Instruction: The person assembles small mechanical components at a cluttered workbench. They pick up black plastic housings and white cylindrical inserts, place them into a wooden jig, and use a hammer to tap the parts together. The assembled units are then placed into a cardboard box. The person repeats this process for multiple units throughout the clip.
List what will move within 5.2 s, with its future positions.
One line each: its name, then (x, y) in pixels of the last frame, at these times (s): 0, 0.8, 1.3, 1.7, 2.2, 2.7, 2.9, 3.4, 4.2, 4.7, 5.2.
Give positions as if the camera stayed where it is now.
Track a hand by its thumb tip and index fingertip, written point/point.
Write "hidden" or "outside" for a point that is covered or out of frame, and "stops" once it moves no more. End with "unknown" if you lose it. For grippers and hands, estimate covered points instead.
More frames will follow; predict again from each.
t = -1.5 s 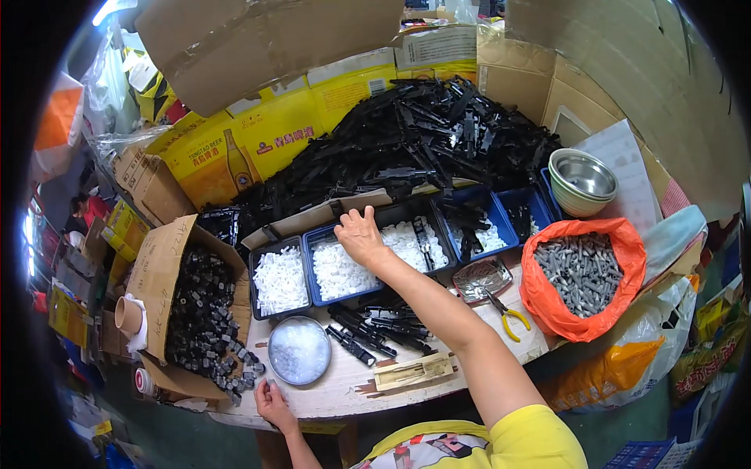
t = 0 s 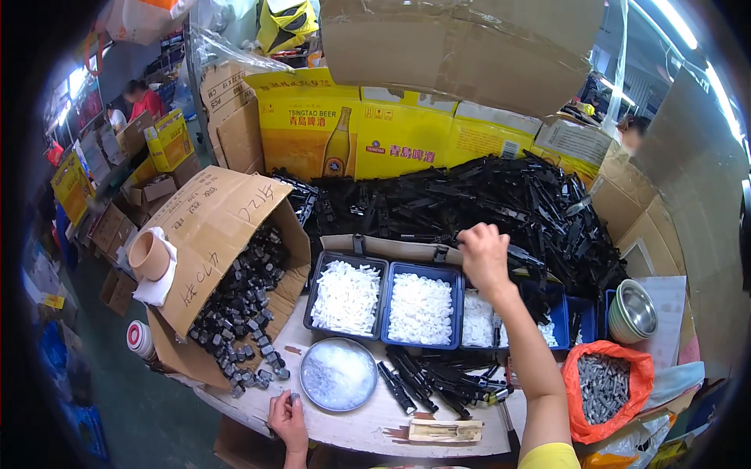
small gray plastic cap: (293, 399) (303, 408) (308, 416) (308, 417) (307, 414) (300, 402) (296, 399) (289, 389) (286, 381) (316, 392) (416, 416)
black plastic housing: hidden hidden hidden hidden hidden hidden hidden hidden hidden (465, 432) (449, 436)
bunch of black plastic housings: hidden hidden hidden hidden (358, 191) (390, 160) (416, 247) (438, 286) (438, 316) stops
left hand: (296, 402)/(290, 394) (303, 410)/(296, 405) (303, 416)/(297, 412) (304, 417)/(299, 412) (301, 416)/(294, 412) (300, 405)/(293, 398) (298, 403)/(292, 395) (294, 396)/(288, 388) (290, 389)/(285, 383) (322, 406)/(320, 393) (422, 422)/(425, 414)
right hand: (464, 249)/(461, 240) (413, 229)/(410, 214) (373, 190)/(381, 178) (351, 230)/(364, 194) (368, 208)/(375, 183) (396, 184)/(399, 141) (433, 264)/(421, 216) (435, 304)/(452, 263) (488, 326)/(493, 303) (425, 434)/(426, 416) (459, 425)/(459, 417)

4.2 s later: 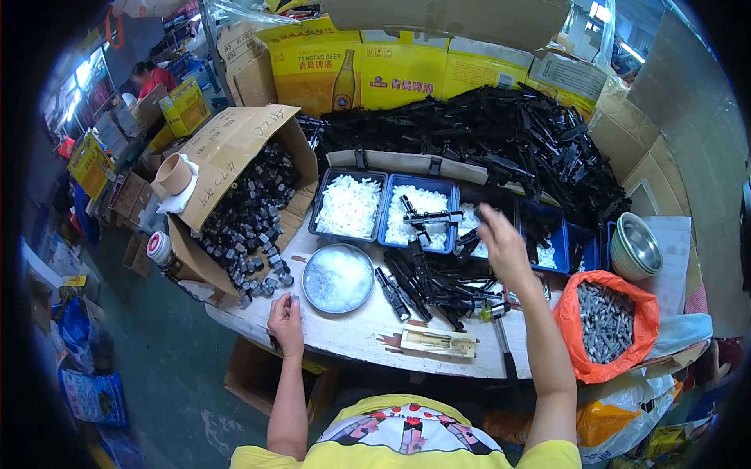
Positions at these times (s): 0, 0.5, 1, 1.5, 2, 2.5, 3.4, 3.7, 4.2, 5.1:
small gray plastic cap: (293, 299) (321, 308) (417, 335) stops
black plastic housing: hidden (457, 342) (438, 341) (444, 338) (449, 340) (449, 340) (449, 340) (449, 340) (441, 341) (430, 341)
left hand: (295, 302)/(291, 296) (321, 312)/(320, 300) (417, 334)/(420, 325) (415, 332)/(415, 329) (395, 223)/(394, 220) (392, 210)/(393, 207) (439, 328)/(443, 319) (439, 330)/(442, 318) (429, 331)/(433, 320) (422, 339)/(423, 331)
right hand: (479, 229)/(483, 207) (421, 351)/(422, 329) (454, 340)/(454, 331) (467, 334)/(467, 329) (519, 299)/(522, 296) (522, 290)/(523, 288) (456, 322)/(458, 323) (450, 324)/(452, 323) (439, 331)/(443, 327) (440, 339)/(437, 334)

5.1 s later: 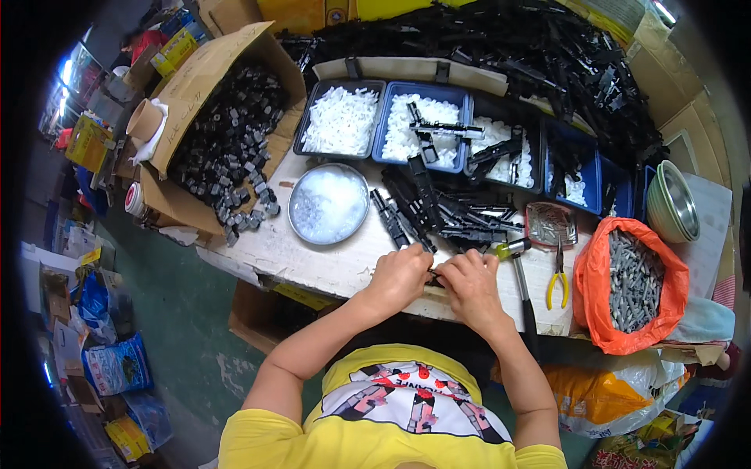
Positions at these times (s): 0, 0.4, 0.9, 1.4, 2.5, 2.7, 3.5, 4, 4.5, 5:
black plastic housing: (435, 279) (442, 281) (442, 281) (442, 281) (442, 281) (435, 277) (456, 282) stops
small white plastic insert: hidden hidden hidden (505, 236) (442, 267) hidden hidden hidden hidden hidden
left hand: (426, 276)/(426, 267) (499, 173)/(500, 172) (504, 161)/(504, 161) (503, 232)/(507, 230) (434, 268)/(439, 262) (427, 276)/(433, 262) (452, 273)/(458, 265) (569, 198)/(572, 194) (569, 185)/(570, 181) (567, 205)/(565, 203)
right hand: (445, 278)/(442, 272) (542, 234)/(546, 230) (541, 226)/(542, 224) (521, 245)/(521, 238) (449, 275)/(450, 268) (449, 282)/(448, 276) (498, 264)/(498, 257) (529, 231)/(541, 215) (539, 239)/(535, 228) (575, 229)/(575, 211)

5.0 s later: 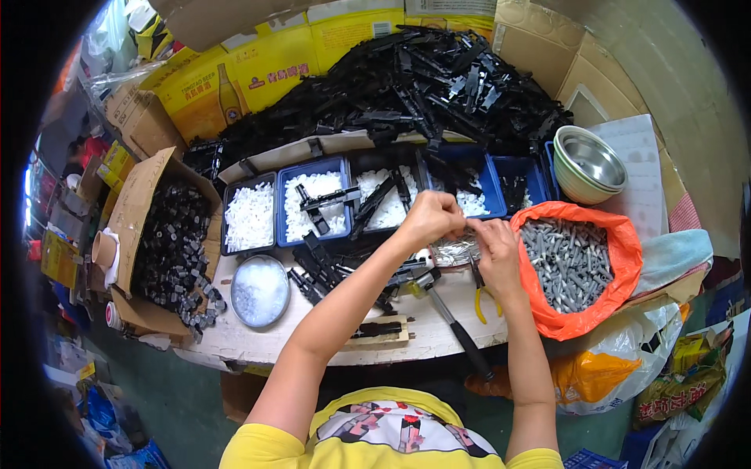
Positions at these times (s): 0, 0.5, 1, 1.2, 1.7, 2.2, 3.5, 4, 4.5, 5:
black plastic housing: (374, 329) (374, 329) (374, 329) (374, 329) (374, 329) (374, 329) (373, 329) (363, 332) (347, 334) (347, 334)
small white plastic insert: hidden (376, 305) (362, 317) (362, 319) (363, 324) (365, 320) hidden hidden hidden hidden
thin metal pin: hidden (390, 299) (364, 313) (365, 316) (364, 319) hidden hidden hidden hidden hidden
left hand: (462, 222)/(459, 221) (370, 304)/(376, 299) (354, 317)/(357, 309) (353, 318)/(356, 312) (356, 323)/(357, 317) (360, 323)/(362, 315) (370, 336)/(367, 326) (370, 337)/(369, 328) (279, 232)/(276, 221) (237, 230)/(237, 222)
right hand: (479, 241)/(470, 225) (402, 301)/(398, 292) (377, 310)/(369, 303) (377, 312)/(369, 308) (377, 315)/(369, 311) (377, 317)/(368, 310) (425, 300)/(425, 294) (564, 269)/(575, 254) (569, 264)/(571, 258) (573, 264)/(577, 257)

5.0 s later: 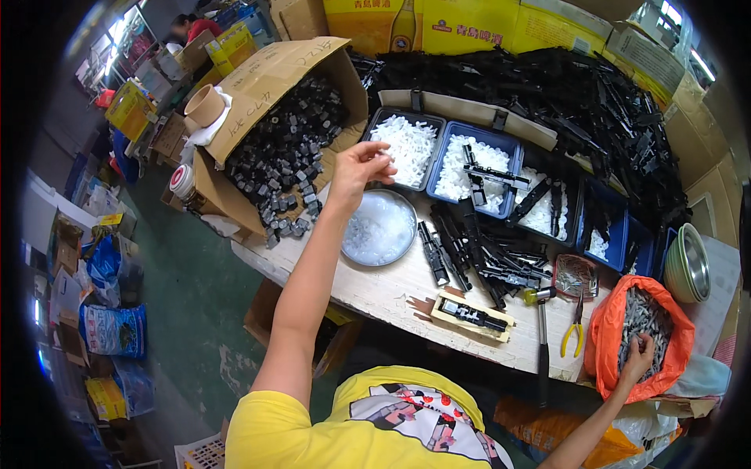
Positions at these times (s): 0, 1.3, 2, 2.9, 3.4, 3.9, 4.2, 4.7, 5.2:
white cylindrical insert: (383, 152) (441, 273) (467, 304) hidden hidden hidden hidden hidden hidden
gray plastic cylinder: hidden (479, 297) (480, 310) (484, 320) stops
left hand: (387, 155)/(387, 147) (437, 276)/(437, 268) (461, 305)/(465, 299) (467, 323)/(473, 303) (465, 324)/(471, 319) stops
right hand: (634, 342)/(639, 337) (486, 310)/(488, 297) (487, 323)/(489, 309) (501, 329)/(502, 319) (505, 331)/(503, 321) (498, 299)/(498, 288) (491, 229)/(492, 222) (558, 222)/(558, 218) (533, 284)/(540, 262)

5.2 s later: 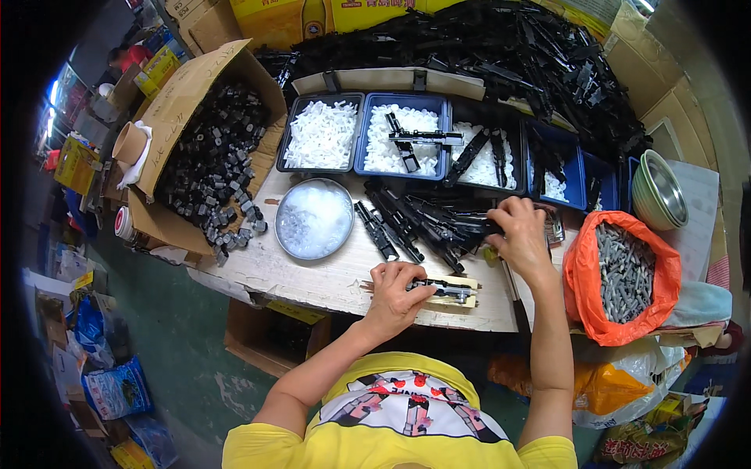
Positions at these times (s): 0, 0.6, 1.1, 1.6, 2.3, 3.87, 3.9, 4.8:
hammer with yellow tip: (513, 291) (513, 291) (512, 283) (517, 284) (502, 327) (516, 291) stops
yellow-handled pliers: (548, 274) (548, 274) (548, 274) (548, 274) (548, 274) (548, 274) (548, 274) (447, 305)
black plastic housing: (444, 290) (449, 293) (444, 293) (444, 292) (441, 289) (453, 290) (454, 289) (405, 291)
black plastic housing cover: (493, 227) (457, 276) (444, 289) (442, 287) (438, 284) (452, 287) (453, 286) (403, 288)
left hand: (425, 298)/(432, 291) (428, 293)/(437, 272) (417, 298)/(427, 283) (404, 295)/(433, 290) (407, 298)/(436, 292) (436, 296)/(454, 272) (437, 296)/(455, 274) (417, 295)/(418, 277)
right hand: (491, 241)/(493, 216) (479, 278)/(482, 259) (510, 281)/(513, 276) (510, 287)/(515, 273) (479, 318)/(488, 313) (517, 285)/(522, 276) (520, 283)/(526, 273) (442, 319)/(453, 311)

